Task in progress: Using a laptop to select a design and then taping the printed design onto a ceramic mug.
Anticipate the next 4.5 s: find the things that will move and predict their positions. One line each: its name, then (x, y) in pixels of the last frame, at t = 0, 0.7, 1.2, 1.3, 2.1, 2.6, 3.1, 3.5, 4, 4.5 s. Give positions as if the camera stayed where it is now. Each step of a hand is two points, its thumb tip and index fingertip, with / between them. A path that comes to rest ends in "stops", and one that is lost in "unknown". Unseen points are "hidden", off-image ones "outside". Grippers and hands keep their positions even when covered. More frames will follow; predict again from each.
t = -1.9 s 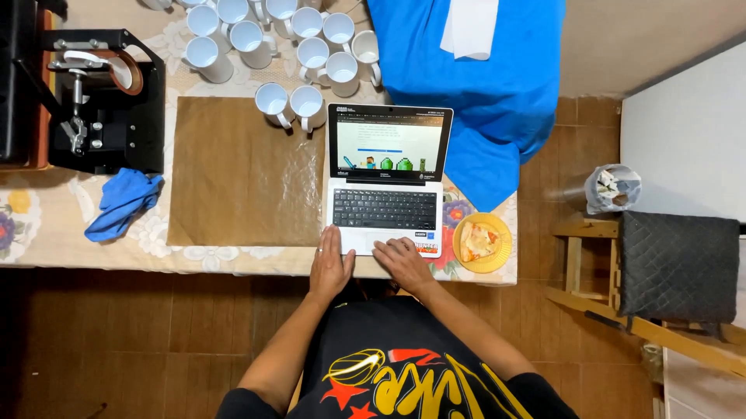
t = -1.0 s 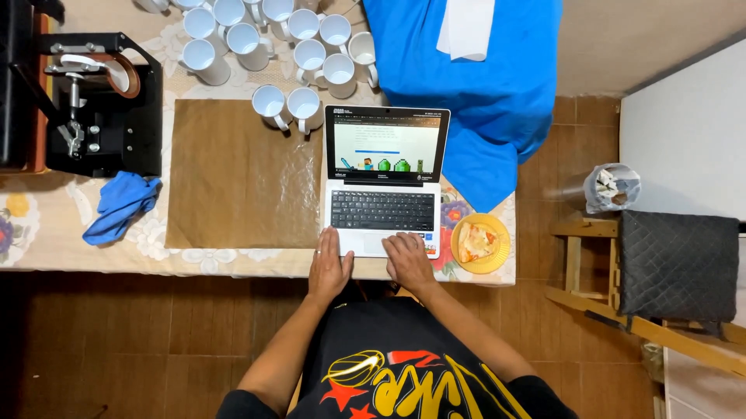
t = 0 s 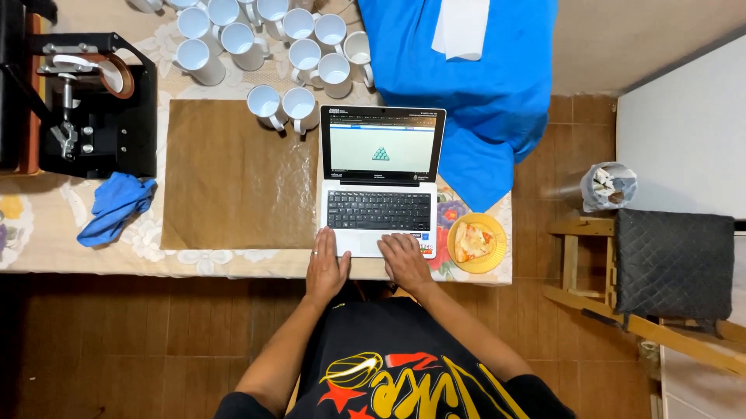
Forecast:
left hand: (350, 252)/(332, 230) (350, 252)/(333, 230) (350, 252)/(333, 230) (350, 252)/(333, 230) (350, 251)/(333, 229) (354, 250)/(337, 227) (360, 241)/(344, 219) (361, 236)/(344, 216) stops

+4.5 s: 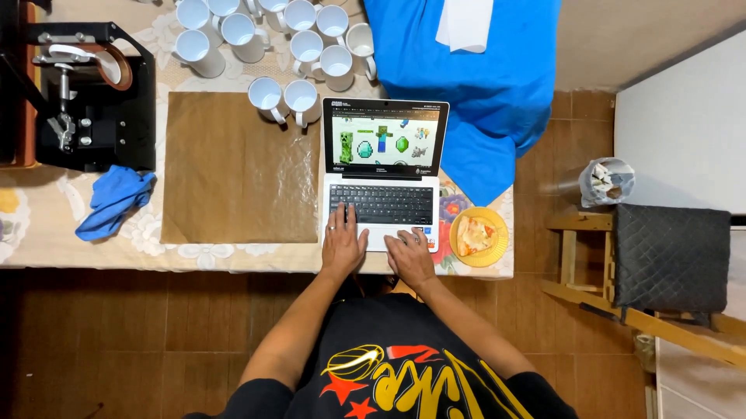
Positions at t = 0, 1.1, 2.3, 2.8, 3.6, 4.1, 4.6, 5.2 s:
left hand: (367, 229)/(351, 207) (366, 233)/(352, 211) (367, 234)/(352, 211) (367, 234)/(351, 211) (367, 233)/(352, 211) (368, 234)/(353, 211) (443, 262)/(447, 226) (462, 263)/(467, 214)
right hand: (387, 248)/(385, 236) (387, 249)/(384, 238) (382, 252)/(376, 239) (388, 251)/(386, 238) (388, 252)/(379, 237) (396, 258)/(390, 245) (494, 269)/(514, 268) (489, 255)/(494, 247)

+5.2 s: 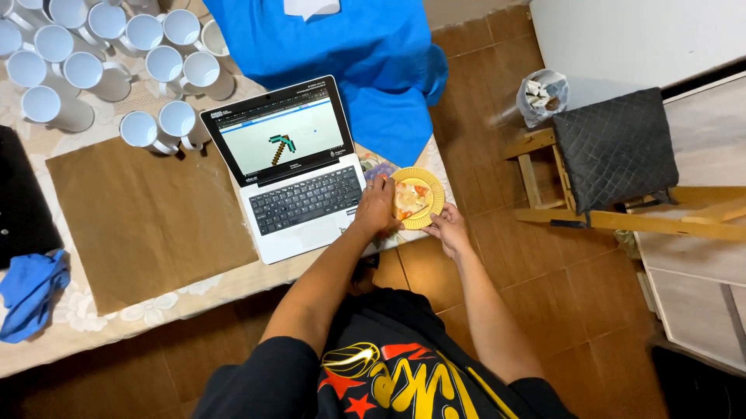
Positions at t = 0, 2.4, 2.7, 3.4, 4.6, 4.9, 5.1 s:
yellow plate: (415, 198) hidden hidden (402, 238) (408, 201) stops
pizza slice: (410, 199) hidden hidden (398, 240) (412, 198) stops
left hand: (402, 231)/(392, 181) outside outside (391, 284)/(384, 214) (395, 213)/(394, 213) (404, 206)/(404, 203) (401, 207)/(404, 201)

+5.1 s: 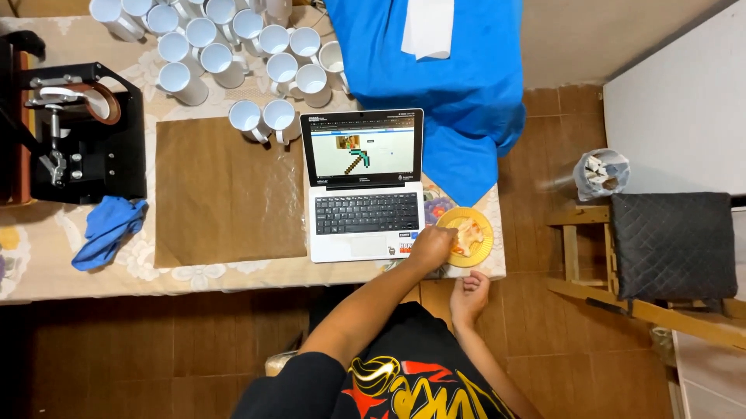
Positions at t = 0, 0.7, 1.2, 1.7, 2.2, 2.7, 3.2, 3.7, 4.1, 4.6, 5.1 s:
left hand: (453, 242)/(457, 237) (317, 241)/(305, 221) (331, 250)/(312, 226) (323, 256)/(313, 227) (327, 260)/(314, 230) (330, 256)/(313, 229) stops
right hand: (460, 278)/(473, 272) (362, 262)/(348, 251) (362, 257)/(354, 244) stops

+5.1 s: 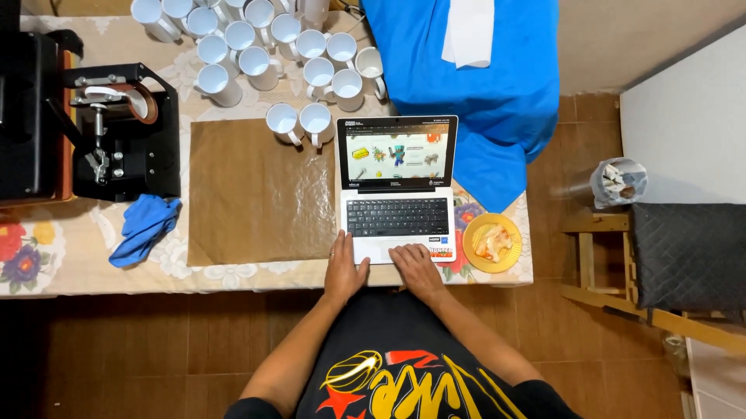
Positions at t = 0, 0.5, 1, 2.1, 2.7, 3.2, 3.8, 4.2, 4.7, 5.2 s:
small crumpled blue cloth: (147, 227) (147, 227) (147, 227) (147, 227) (147, 227) (147, 227) (155, 231) (161, 225) (140, 192) (170, 174)
left hand: (369, 258)/(350, 233) (369, 259)/(350, 233) (369, 260)/(351, 234) (367, 261)/(350, 234) (368, 258)/(349, 234) (327, 248)/(320, 252) (187, 247)/(156, 233) (167, 235)/(153, 240) (109, 208)/(98, 179) (59, 144)/(67, 170)
right hand: (396, 262)/(388, 248) (398, 260)/(388, 247) (400, 263)/(389, 248) (385, 270)/(377, 260) (383, 274)/(376, 257) (363, 255)/(349, 245) (257, 252)/(249, 236) (190, 249)/(208, 212) (194, 188)/(177, 206) (210, 182)/(222, 198)

